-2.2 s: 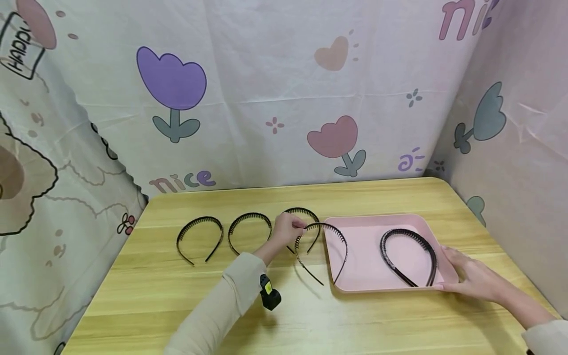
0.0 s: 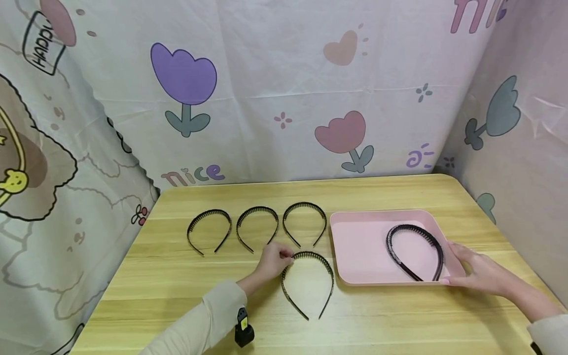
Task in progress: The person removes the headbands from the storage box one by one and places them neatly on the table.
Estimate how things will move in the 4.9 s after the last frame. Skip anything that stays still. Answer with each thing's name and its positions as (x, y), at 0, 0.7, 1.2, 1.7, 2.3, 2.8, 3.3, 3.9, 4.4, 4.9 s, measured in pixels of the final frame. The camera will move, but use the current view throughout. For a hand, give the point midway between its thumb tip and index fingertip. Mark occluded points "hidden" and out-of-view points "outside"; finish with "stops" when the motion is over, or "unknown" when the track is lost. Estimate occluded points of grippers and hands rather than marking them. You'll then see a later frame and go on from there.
left hand: (288, 261) (289, 260) (291, 251) (318, 242) (352, 251) (371, 245) (386, 239) (391, 245) stops

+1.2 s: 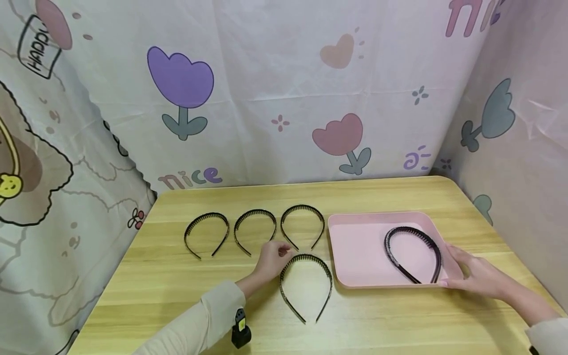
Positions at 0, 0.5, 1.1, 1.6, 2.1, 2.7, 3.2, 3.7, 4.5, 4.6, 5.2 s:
black toothed headband: (410, 229) (410, 229) (410, 229) (410, 229) (410, 229) (410, 229) (410, 229) (410, 229) (411, 227) (411, 225) (404, 219)
left hand: (289, 253) (316, 245) (350, 253) (369, 247) (384, 241) (389, 247) (389, 247) (385, 248) (382, 245) (382, 243) (375, 235)

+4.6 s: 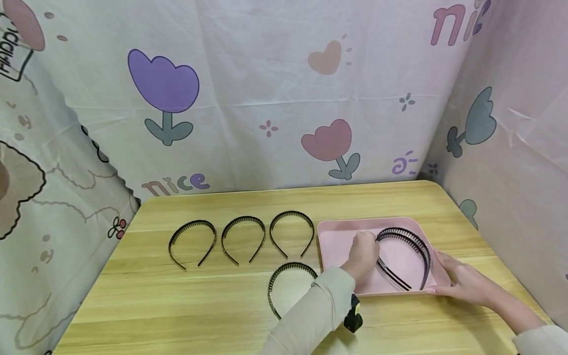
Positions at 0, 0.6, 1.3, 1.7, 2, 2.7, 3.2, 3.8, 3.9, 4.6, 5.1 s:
black toothed headband: (399, 230) (393, 224) (382, 229) (372, 228) (363, 228) (332, 236) (300, 245) (272, 250) (268, 252) (238, 272) (231, 279)
left hand: (371, 249) (365, 241) (355, 241) (345, 239) (336, 239) (303, 246) (274, 257) (246, 262) (243, 263) (216, 279) (209, 287)

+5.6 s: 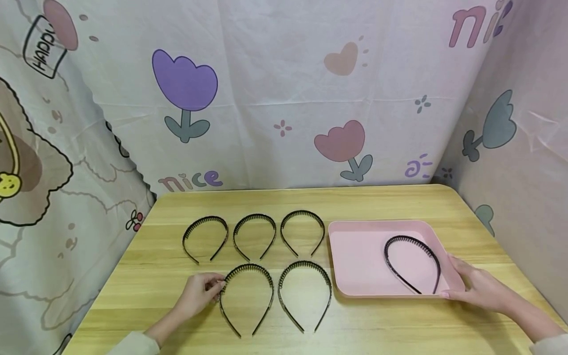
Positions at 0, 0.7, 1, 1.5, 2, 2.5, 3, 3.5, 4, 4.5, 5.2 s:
left hand: (218, 285) (218, 282) (214, 274) (230, 266) (255, 268) (276, 265) (297, 257) (323, 252) (345, 253) (371, 250) (394, 238)

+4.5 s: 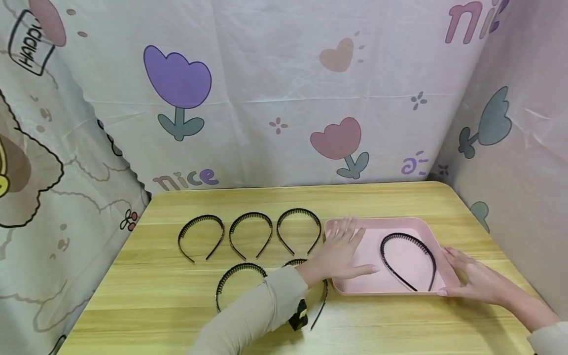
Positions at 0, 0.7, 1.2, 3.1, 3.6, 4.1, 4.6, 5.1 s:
black toothed headband: (406, 236) (406, 236) (406, 236) (397, 236) (393, 232) (389, 230) (365, 223) (350, 225)
left hand: (367, 248) (390, 236) (389, 241) (371, 253) (366, 251) (360, 246) (336, 240) (322, 242)

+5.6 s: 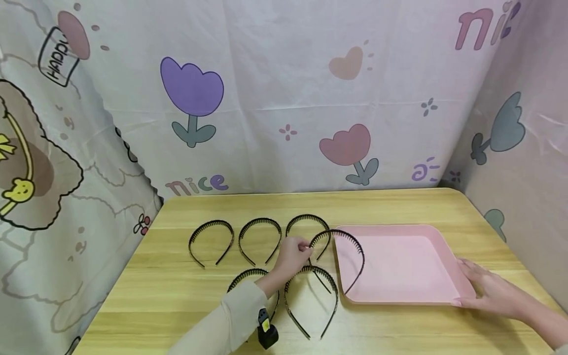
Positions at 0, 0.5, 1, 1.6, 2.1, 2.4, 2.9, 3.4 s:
black toothed headband: (337, 233) (311, 236) (284, 238) (260, 248) (236, 253) (217, 260) (200, 265) (195, 270)
left hand: (307, 250) (282, 255) (253, 260) (228, 270) (201, 276) (184, 285) (164, 294) (157, 301)

